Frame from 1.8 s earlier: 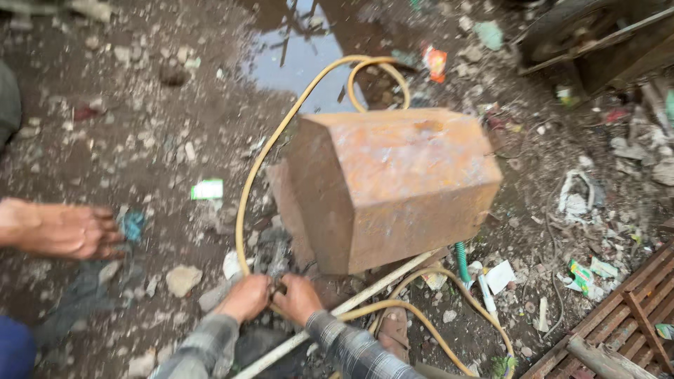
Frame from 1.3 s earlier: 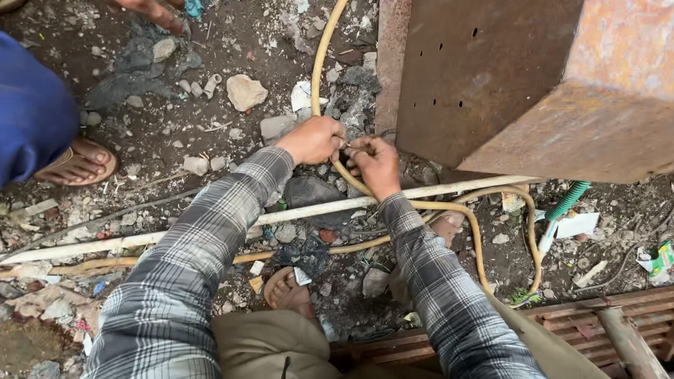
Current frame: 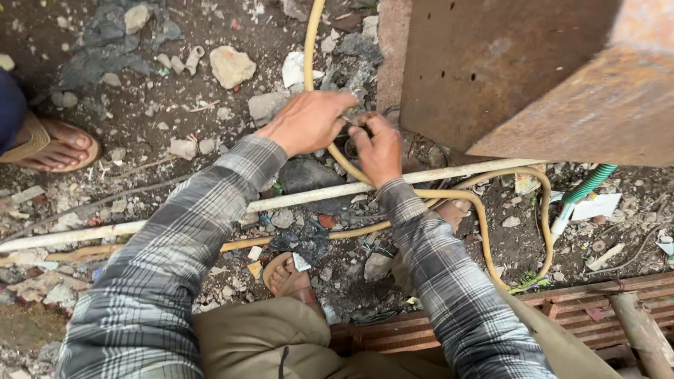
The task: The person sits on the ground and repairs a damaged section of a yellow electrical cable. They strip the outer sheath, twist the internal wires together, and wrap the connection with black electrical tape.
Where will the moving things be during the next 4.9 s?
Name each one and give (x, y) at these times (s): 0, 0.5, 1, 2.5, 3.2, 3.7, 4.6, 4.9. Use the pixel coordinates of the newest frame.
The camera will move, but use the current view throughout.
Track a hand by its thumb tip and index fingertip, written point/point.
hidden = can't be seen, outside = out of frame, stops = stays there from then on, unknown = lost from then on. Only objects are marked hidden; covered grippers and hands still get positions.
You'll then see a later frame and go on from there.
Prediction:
grey electrical cable: (147, 188) (130, 194) (159, 185) (190, 174) (196, 173) (201, 174) (206, 174) (157, 187)
thin black wire: (390, 109) (391, 111) (390, 113) (385, 114) (387, 113) (383, 115) (385, 131) (381, 132)
left hand: (337, 118)/(339, 116) (339, 134)/(339, 139) (357, 142)/(356, 147) (356, 151)/(351, 154) (355, 133)/(349, 146) (351, 134)/(349, 141) (367, 154)/(357, 165) (361, 132)/(354, 144)
right hand: (356, 128)/(355, 125) (357, 137)/(361, 132) (371, 150)/(373, 151) (376, 150)/(377, 156) (364, 139)/(364, 142) (363, 144)/(366, 144) (365, 172)/(357, 181) (344, 193)/(343, 194)

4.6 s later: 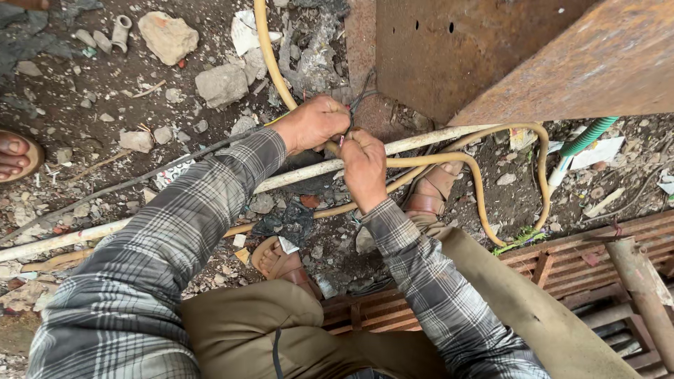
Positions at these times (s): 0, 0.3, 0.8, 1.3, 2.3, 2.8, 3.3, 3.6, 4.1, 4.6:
grey electrical cable: (168, 165) (114, 188) (129, 179) (122, 182) (143, 171) (146, 170) (153, 171) (151, 173) (151, 175) (97, 197)
thin black wire: (363, 95) (359, 97) hidden hidden (368, 76) (369, 74) (368, 74) (373, 74) hidden hidden
left hand: (346, 122)/(337, 136) (336, 98)/(331, 113) (309, 82)/(308, 90) (316, 96)/(323, 92) (300, 104)/(301, 84) (297, 93)/(296, 85) (292, 88)/(300, 84) (305, 89)/(309, 81) (315, 94)/(308, 74) (314, 86)/(312, 68)
right hand: (345, 144)/(338, 155) (325, 169)/(324, 171) (328, 98)/(327, 85) (332, 98)/(344, 68) (316, 102)/(318, 99) (312, 100)/(314, 91) (313, 96)/(319, 97) (321, 102)/(323, 103) (318, 106)/(311, 91) (325, 105)/(317, 91)

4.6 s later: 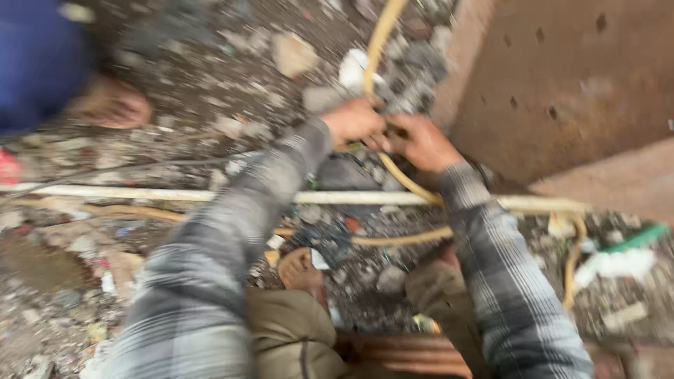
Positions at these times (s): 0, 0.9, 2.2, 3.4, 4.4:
grey electrical cable: (174, 163) hidden (251, 140) (254, 134) (256, 136)
left hand: (387, 126)/(388, 111) (401, 141)/(404, 131) (413, 126)/(420, 122) (410, 130)/(415, 128) (409, 135)/(413, 136)
right hand: (390, 145)/(386, 131) (401, 132)/(403, 127) (418, 117)/(432, 120) (423, 115)/(423, 124) (413, 128)/(428, 131)

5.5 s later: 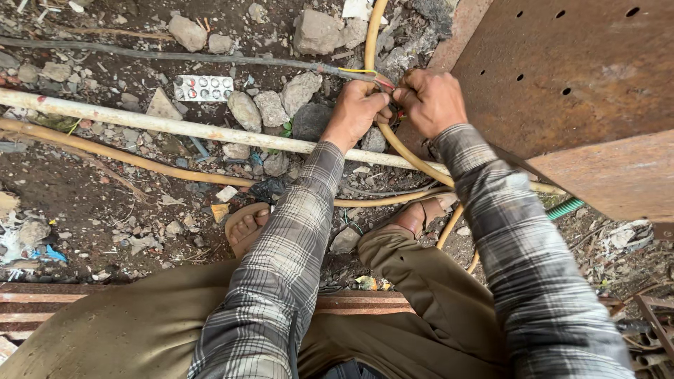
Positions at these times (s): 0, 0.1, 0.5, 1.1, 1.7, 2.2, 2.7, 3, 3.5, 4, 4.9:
grey electrical cable: (211, 58) (208, 59) (200, 72) (198, 66) (176, 65) (179, 68) (180, 63) (169, 62) (182, 62) (194, 63) (189, 59)
roll of black electrical tape: hidden hidden hidden hidden (375, 114) (387, 127) (402, 117) (397, 101) (409, 67) (424, 70) hidden
thin black wire: hidden hidden hidden (446, 138) (419, 97) (413, 95) (413, 95) (418, 95) hidden hidden (420, 95)
left hand: (387, 95)/(394, 91) (386, 96)/(394, 87) (374, 100)/(375, 98) (372, 83)/(371, 83) (363, 81)/(358, 83) (362, 84)/(358, 83) (361, 75)/(361, 73) (382, 89)/(384, 78) (389, 62)/(378, 71) (404, 80)/(395, 87) (371, 63)/(368, 70)
right hand: (398, 91)/(407, 96) (397, 89)/(405, 94) (388, 101)/(391, 82) (393, 98)/(400, 76) (379, 119)/(395, 106) (386, 140)/(388, 132) (392, 133)/(399, 126) (396, 122)/(402, 116) (384, 91)/(402, 79) (407, 86)/(413, 75) (377, 101)/(386, 91)

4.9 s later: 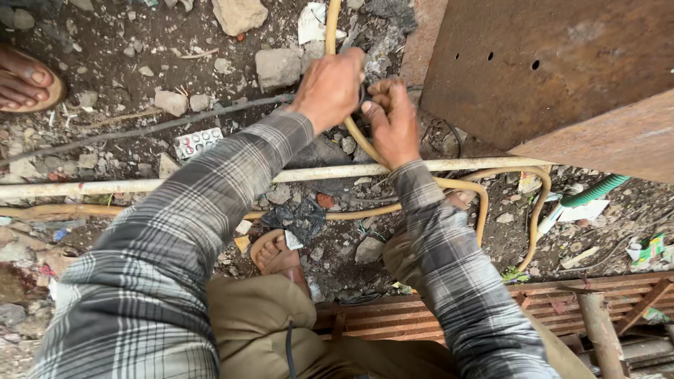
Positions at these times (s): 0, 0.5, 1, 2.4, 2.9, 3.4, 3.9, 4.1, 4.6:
grey electrical cable: (184, 120) (178, 118) (180, 121) (190, 122) (157, 141) (176, 131) (182, 109) (174, 132) (174, 135)
roll of black electrical tape: hidden hidden hidden (373, 87) (362, 94) (368, 96) (367, 88) (363, 89) (361, 96)
left hand: (351, 73)/(351, 80) (346, 77)/(353, 65) (357, 85)/(356, 76) (355, 100)/(389, 75) (347, 117)/(362, 71) (361, 114)/(365, 76) (352, 67)/(357, 61) (353, 83)/(352, 71) (382, 71)/(370, 82)
right hand: (367, 108)/(374, 95) (364, 90)/(369, 88) (363, 84)/(372, 76) (393, 82)/(382, 72) (356, 120)/(366, 73) (360, 118)/(372, 73) (360, 107)/(372, 66) (365, 103)/(373, 78) (377, 91)/(379, 89)

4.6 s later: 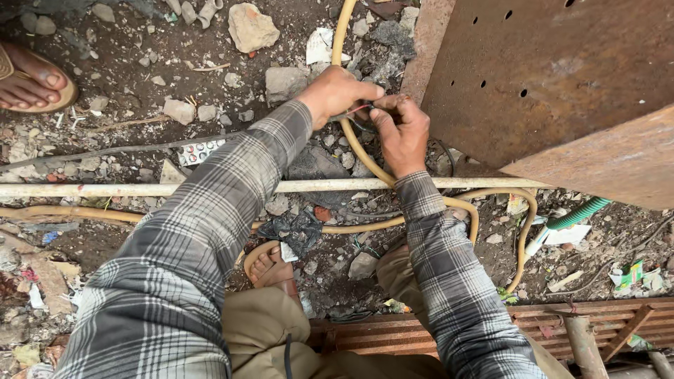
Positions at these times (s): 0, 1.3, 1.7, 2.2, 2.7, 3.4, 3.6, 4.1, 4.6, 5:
grey electrical cable: (179, 143) (171, 144) (165, 147) (188, 137) (172, 138) (176, 132) (186, 125) (188, 124) (177, 144) (167, 144)
roll of black electrical tape: (361, 116) (373, 106) (369, 105) (379, 80) (361, 112) (371, 106) (370, 100) (377, 82) (390, 79) (365, 115)
left hand: (382, 93)/(370, 103) (371, 113)/(369, 92) (363, 127)/(358, 101) (360, 110)/(356, 102) (356, 88)/(355, 91) (364, 106)/(362, 90) (360, 106)/(367, 94) (365, 100)/(364, 88) (358, 96)/(360, 91) (360, 93)/(359, 101)
right hand: (377, 112)/(378, 109) (359, 129)/(379, 86) (361, 132)/(377, 85) (371, 84)/(378, 64) (377, 127)/(376, 119) (379, 121)/(384, 104) (385, 114)/(384, 92) (372, 107)/(381, 79) (373, 90)/(405, 57) (361, 123)/(373, 98)

